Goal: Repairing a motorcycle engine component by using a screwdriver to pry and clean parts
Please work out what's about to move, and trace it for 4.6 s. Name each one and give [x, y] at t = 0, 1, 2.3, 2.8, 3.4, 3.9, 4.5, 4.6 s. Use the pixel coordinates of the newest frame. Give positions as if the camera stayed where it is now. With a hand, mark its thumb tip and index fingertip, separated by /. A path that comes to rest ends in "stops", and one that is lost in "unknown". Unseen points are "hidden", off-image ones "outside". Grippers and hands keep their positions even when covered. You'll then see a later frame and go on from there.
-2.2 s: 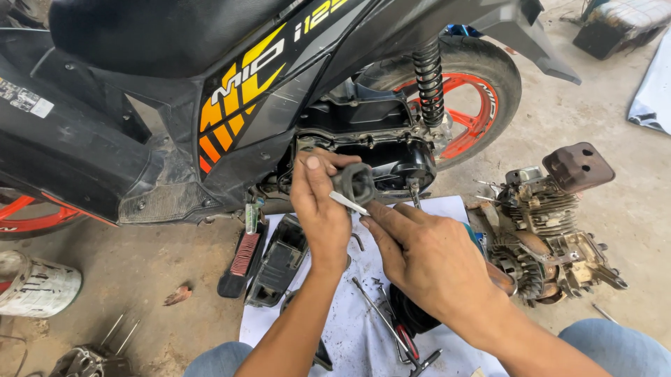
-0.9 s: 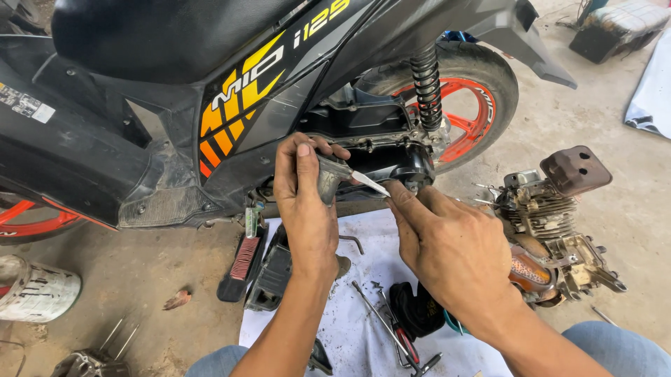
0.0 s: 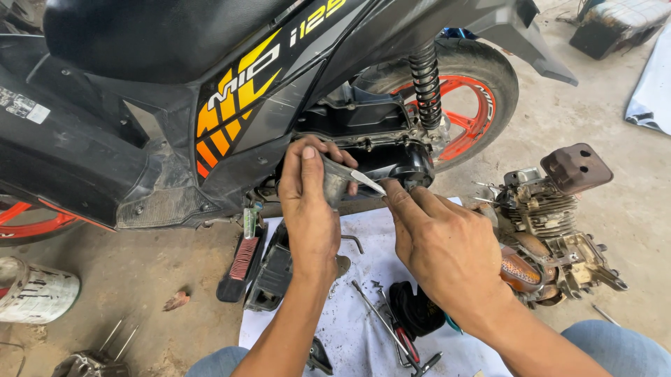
grey rubber duct piece: [334, 180] [357, 187] [368, 186] [342, 181] [339, 182] [345, 184] [336, 179] [336, 180]
orange-handled flathead screwdriver: [384, 193] [384, 190] [399, 188] [396, 197] [405, 195] [397, 196] stops
left hand: [313, 150]/[325, 150] [335, 162]/[357, 156] [348, 176]/[366, 155] [323, 164]/[337, 151] [317, 168]/[333, 154] [325, 169]/[338, 154] [314, 166]/[332, 151] [313, 164]/[329, 150]
right hand: [400, 213]/[392, 180] [393, 205]/[392, 180] [408, 203]/[408, 175] [402, 205]/[410, 190] [415, 206]/[418, 187] [406, 204]/[410, 185] [407, 208]/[407, 188] [405, 208]/[405, 190]

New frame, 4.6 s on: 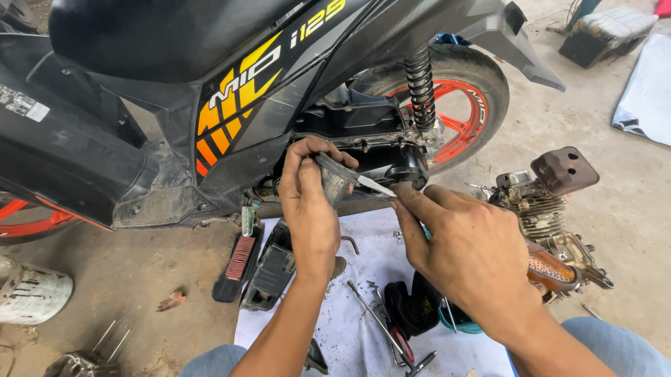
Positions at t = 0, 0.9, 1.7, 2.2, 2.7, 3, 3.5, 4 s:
grey rubber duct piece: [334, 178] [344, 185] [343, 180] [342, 190] [340, 189] [351, 190] [336, 184] [324, 182]
orange-handled flathead screwdriver: [395, 196] [393, 197] [389, 204] [387, 206] [380, 205] [382, 201] [378, 202] [352, 228]
left hand: [312, 162]/[327, 148] [325, 168]/[339, 155] [319, 150]/[341, 145] [315, 154]/[336, 163] [307, 153]/[337, 163] [298, 156]/[350, 159] [293, 173]/[325, 167] [265, 164]/[305, 173]
right hand: [403, 206]/[403, 188] [401, 210]/[401, 191] [393, 215]/[400, 195] [392, 218]/[396, 201] [385, 216]/[388, 200] [388, 213]/[389, 202] [382, 219]/[385, 195] [354, 242]/[338, 223]

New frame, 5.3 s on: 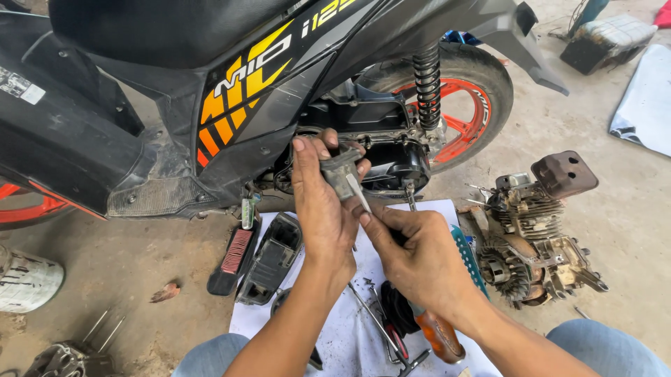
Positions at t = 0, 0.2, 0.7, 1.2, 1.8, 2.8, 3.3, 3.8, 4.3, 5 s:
grey rubber duct piece: [342, 174] [348, 176] [354, 174] [345, 151] [324, 158] [307, 261] [316, 205] [392, 144] [381, 188] [378, 199]
orange-handled flathead screwdriver: [369, 213] [372, 207] [375, 202] [394, 144] [341, 145] [349, 230] [359, 207] hidden hidden hidden
black cloth with yellow lettering: [398, 308] [398, 308] [398, 308] [398, 308] [398, 308] [398, 308] [398, 308] [398, 308] [398, 308] [410, 251]
left hand: [297, 142]/[324, 159] [306, 143]/[330, 155] [311, 140]/[336, 154] [339, 103]/[352, 127] [329, 150]/[333, 142] [308, 272]/[305, 260] [327, 194]/[326, 193] [414, 158]/[409, 129] [397, 183]/[395, 192] [390, 192]/[389, 207]
right hand: [369, 225]/[355, 214] [371, 217]/[359, 208] [375, 206]/[365, 212] [373, 143]/[377, 150] [346, 155]/[352, 177] [347, 240]/[356, 229] [359, 214]/[361, 217] [421, 118]/[413, 132] [399, 192]/[398, 200] [426, 243]/[430, 235]

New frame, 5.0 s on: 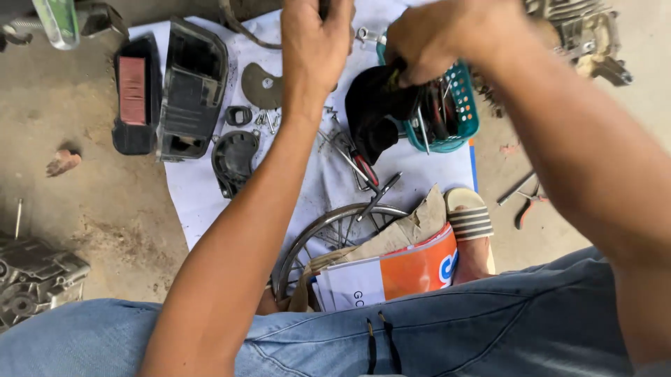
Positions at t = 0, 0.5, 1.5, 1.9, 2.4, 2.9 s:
grey rubber duct piece: [324, 8] [278, 30] [198, 67] [214, 100] [245, 109] [270, 117]
orange-handled flathead screwdriver: hidden outside [215, 53] [229, 88] [223, 98] [255, 105]
black cloth with yellow lettering: [377, 108] outside outside outside outside [294, 73]
left hand: outside/[347, 24] outside [232, 58]/[226, 42] [237, 87]/[237, 85] [230, 89]/[240, 82] [251, 91]/[266, 100]
right hand: [408, 81]/[415, 68] outside outside outside outside [297, 36]/[293, 13]

